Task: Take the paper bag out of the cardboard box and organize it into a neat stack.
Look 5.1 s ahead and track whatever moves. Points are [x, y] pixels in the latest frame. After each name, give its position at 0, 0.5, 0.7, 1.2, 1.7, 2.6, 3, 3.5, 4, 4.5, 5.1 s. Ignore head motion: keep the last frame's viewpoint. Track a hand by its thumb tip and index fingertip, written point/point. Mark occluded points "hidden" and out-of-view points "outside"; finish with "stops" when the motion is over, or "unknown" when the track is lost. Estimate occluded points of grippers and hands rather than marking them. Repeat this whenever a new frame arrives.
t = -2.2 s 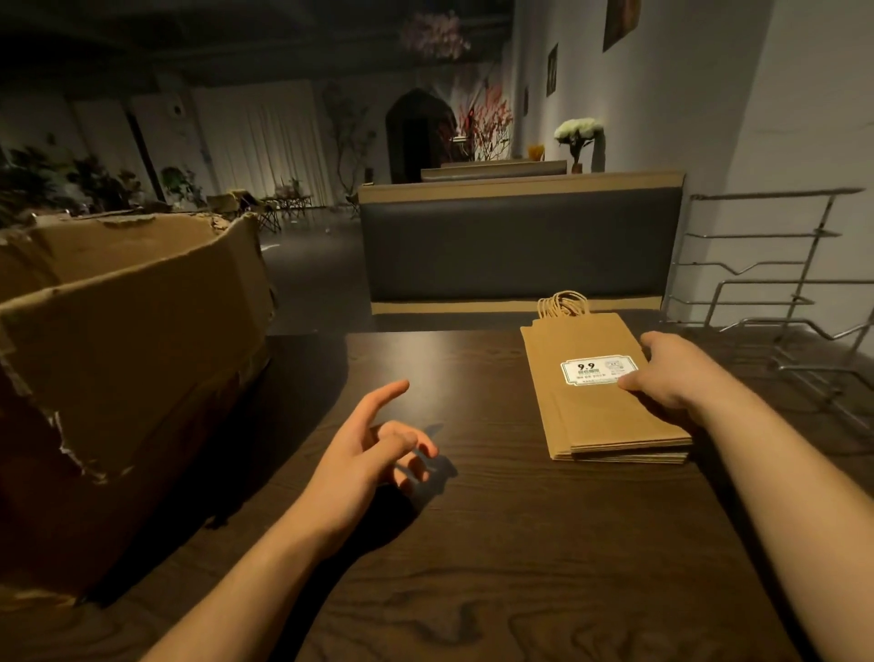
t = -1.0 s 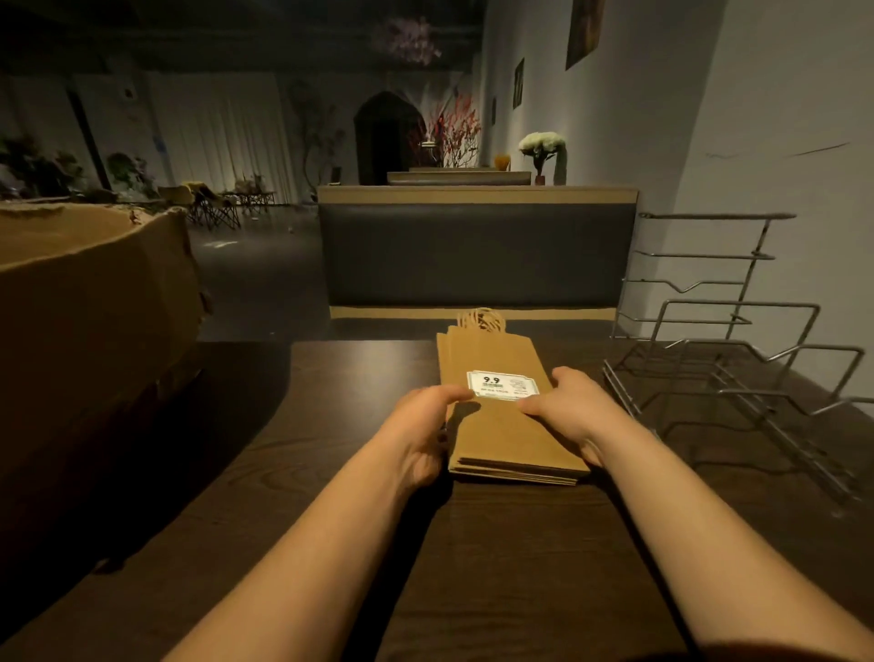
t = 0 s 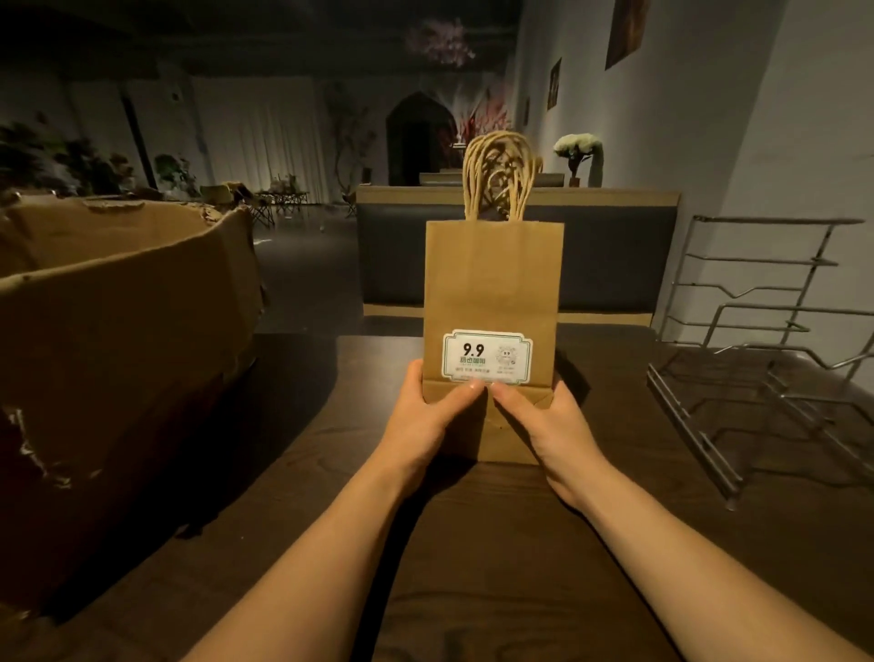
thick stack of brown paper bags: [490, 338] [492, 330] [494, 329] [501, 330] [501, 347] [546, 393] [574, 403] [590, 401] [587, 399] [551, 374] hidden
left hand: [483, 385]/[459, 355] [483, 385]/[468, 342] [490, 388]/[473, 348] [492, 397]/[481, 357] [498, 411]/[482, 371] [512, 426]/[495, 367] [559, 490]/[527, 381] [566, 483]/[541, 381] [559, 478]/[536, 380] [132, 221]/[169, 170] outside
right hand: [494, 379]/[505, 353] [482, 372]/[503, 364] [492, 374]/[513, 368] [487, 382]/[513, 373] [489, 402]/[507, 397] [558, 414]/[562, 408] [579, 418]/[607, 420] [599, 416]/[620, 407] [585, 401]/[616, 358] [273, 262]/[263, 227] [86, 315]/[127, 318]

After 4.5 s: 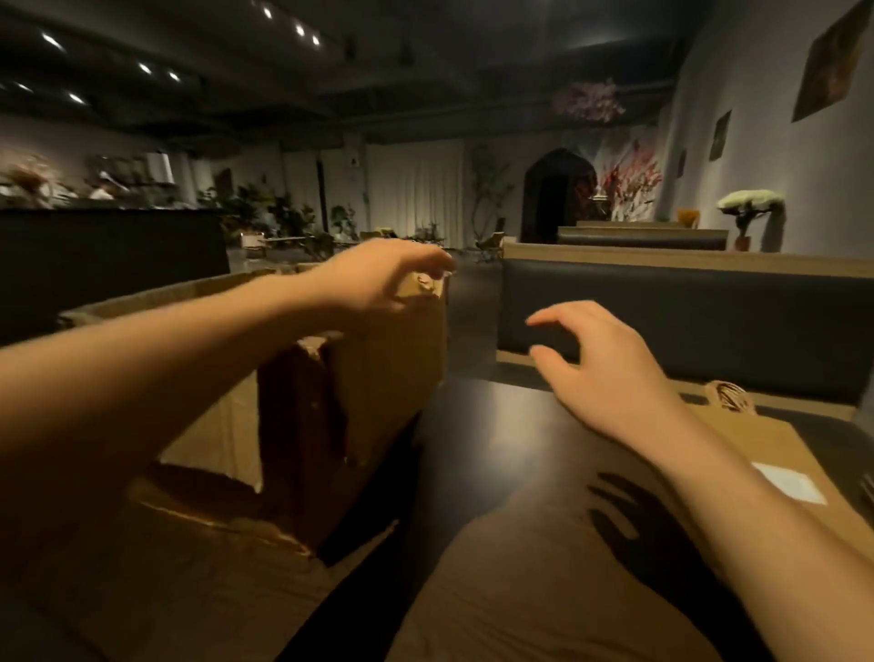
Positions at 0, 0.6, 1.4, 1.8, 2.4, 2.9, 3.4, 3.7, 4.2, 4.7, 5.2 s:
small bunch of brown paper bags: hidden [302, 345] [297, 337] [329, 319] [319, 327] [304, 323] [318, 297] [338, 270] [334, 213] [471, 138] [578, 410]
left hand: [422, 299]/[445, 263] [223, 382]/[229, 356] [221, 366]/[234, 361] [233, 334]/[235, 343] [238, 277]/[227, 317] [224, 267]/[214, 290] [212, 235]/[241, 276] [239, 322]/[273, 309] [300, 248]/[315, 233] [437, 169]/[451, 148] [556, 442]/[558, 409]
right hand: [521, 339]/[512, 311] [356, 351]/[372, 355] [339, 340]/[325, 334] [343, 281]/[346, 281] [337, 321]/[314, 308] [324, 332]/[316, 318] [326, 273]/[319, 264] [357, 249]/[387, 222] [339, 207]/[366, 209] [493, 166]/[503, 143] [593, 434]/[603, 408]

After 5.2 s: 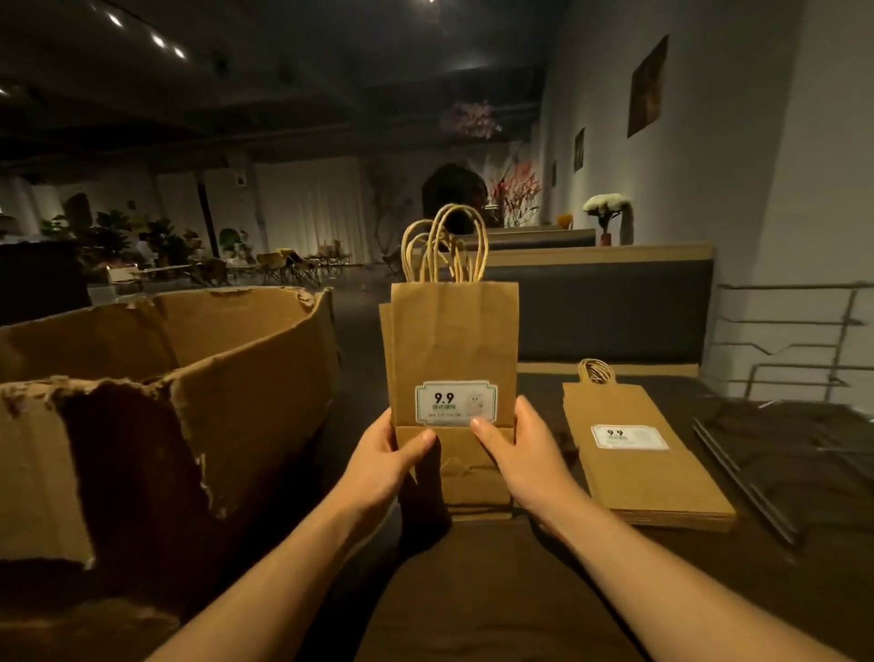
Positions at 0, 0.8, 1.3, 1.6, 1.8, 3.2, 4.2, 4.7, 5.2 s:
small bunch of brown paper bags: [453, 399] [457, 441] [444, 449] [463, 441] [463, 452] [467, 462] [487, 472] [478, 476] [469, 480]
left hand: [437, 434]/[436, 402] [432, 453]/[439, 439] [408, 441]/[426, 436] [410, 444]/[418, 432] [415, 451]/[416, 436] [393, 431]/[417, 437] [427, 470]/[406, 426] unknown
right hand: [470, 419]/[476, 393] [491, 447]/[496, 438] [551, 430]/[535, 422] [529, 433]/[513, 419] [506, 451]/[493, 439] [527, 444]/[513, 431] [545, 432]/[528, 429] unknown

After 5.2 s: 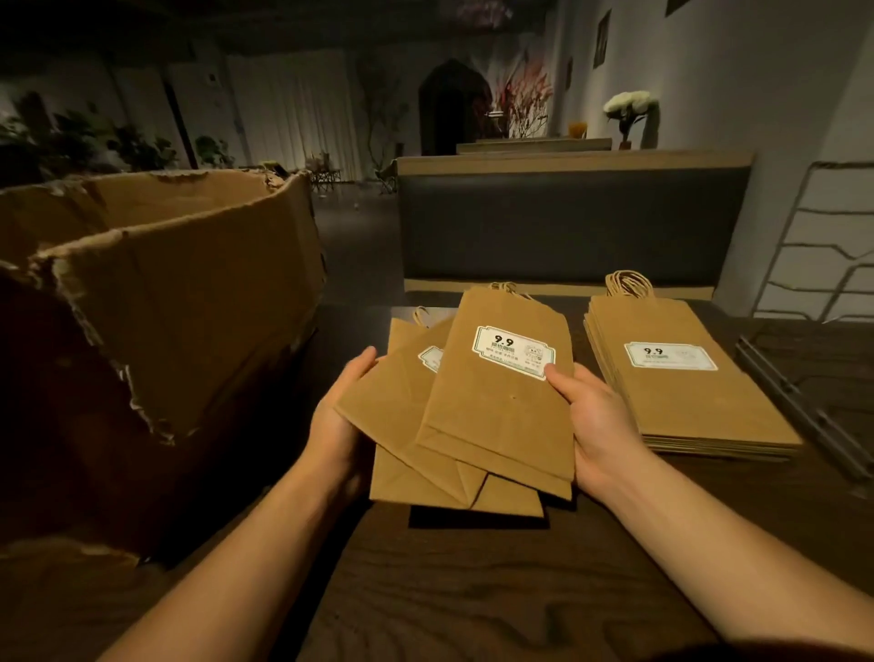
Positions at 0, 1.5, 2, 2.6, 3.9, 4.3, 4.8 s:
small bunch of brown paper bags: [481, 403] [494, 395] [510, 399] [492, 364] [480, 329] [460, 314] [459, 323]
left hand: [380, 357]/[415, 370] [396, 370]/[417, 355] [467, 448]/[469, 367] [454, 409]/[440, 351] [459, 406]/[449, 352] [449, 374]/[422, 309] [453, 409]/[436, 355]
right hand: [540, 366]/[528, 358] [570, 357]/[558, 347] [576, 365]/[571, 356] [539, 353]/[531, 332] [492, 370]/[498, 332] [484, 365]/[498, 350] [468, 398]/[476, 372]

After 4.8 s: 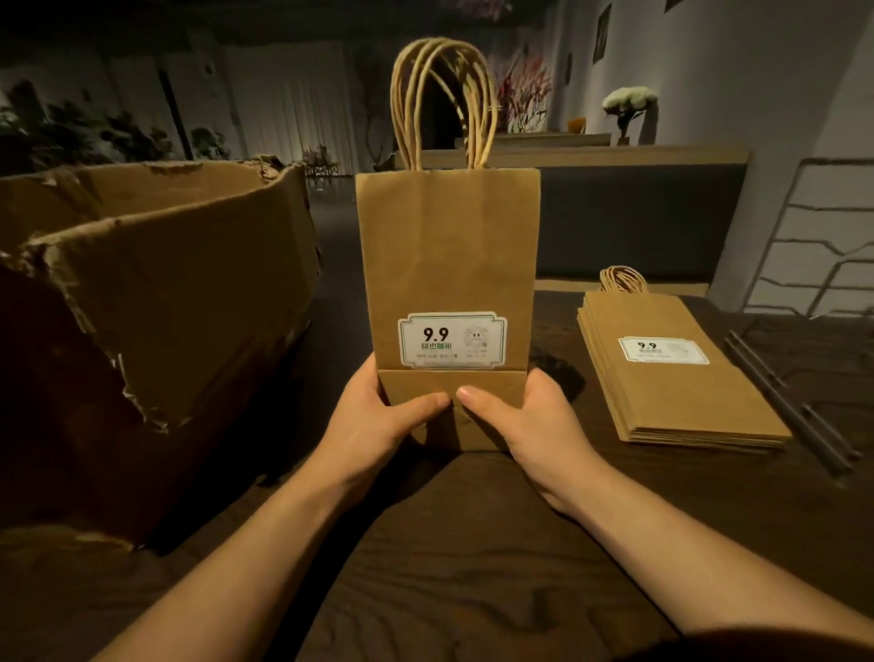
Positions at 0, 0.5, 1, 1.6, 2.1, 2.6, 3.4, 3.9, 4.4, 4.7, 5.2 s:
left hand: [444, 399]/[428, 346] [448, 403]/[428, 346] [438, 364]/[438, 335] [440, 371]/[434, 333] [429, 344]/[424, 310] [400, 338]/[397, 299] [444, 378]/[400, 295] [434, 362]/[426, 328] [427, 353]/[434, 333] [430, 357]/[431, 332] [450, 383]/[444, 348]
right hand: [459, 389]/[467, 363] [458, 403]/[480, 368] [480, 362]/[477, 345] [486, 345]/[489, 333] [483, 331]/[496, 318] [464, 327]/[484, 318] [467, 344]/[505, 318] [457, 384]/[463, 367] [463, 372]/[466, 366] [466, 370]/[476, 373] [467, 380]/[484, 383]

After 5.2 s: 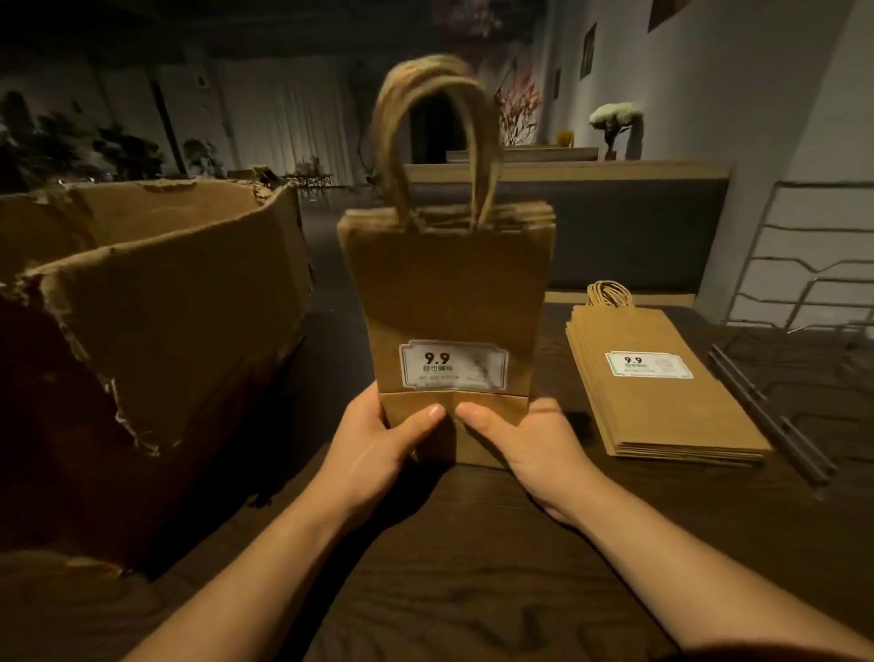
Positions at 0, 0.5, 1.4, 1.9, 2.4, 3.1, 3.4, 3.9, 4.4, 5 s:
thick stack of brown paper bags: [658, 379] [658, 379] [658, 379] [658, 379] [600, 353] [589, 299] [592, 299] [613, 317] [651, 374] [680, 370]
small bunch of brown paper bags: [451, 341] [450, 338] [649, 343] [647, 369] [592, 347] [574, 301] [573, 314] [592, 313] [630, 363] [663, 360]
left hand: [441, 402]/[435, 367] [435, 407]/[436, 368] [626, 354]/[608, 338] [621, 351]/[613, 355] [569, 350]/[571, 337] [575, 341]/[540, 310] [581, 354]/[553, 314] [591, 361]/[586, 332] [615, 383]/[593, 372] [627, 342]/[665, 370]
right hand: [458, 398]/[474, 400] [460, 411]/[455, 385] [661, 333]/[667, 308] [653, 361]/[666, 359] [598, 345]/[601, 346] [569, 334]/[581, 319] [567, 368]/[569, 373] [594, 354]/[593, 340] [632, 362]/[663, 368] [669, 373]/[695, 358]

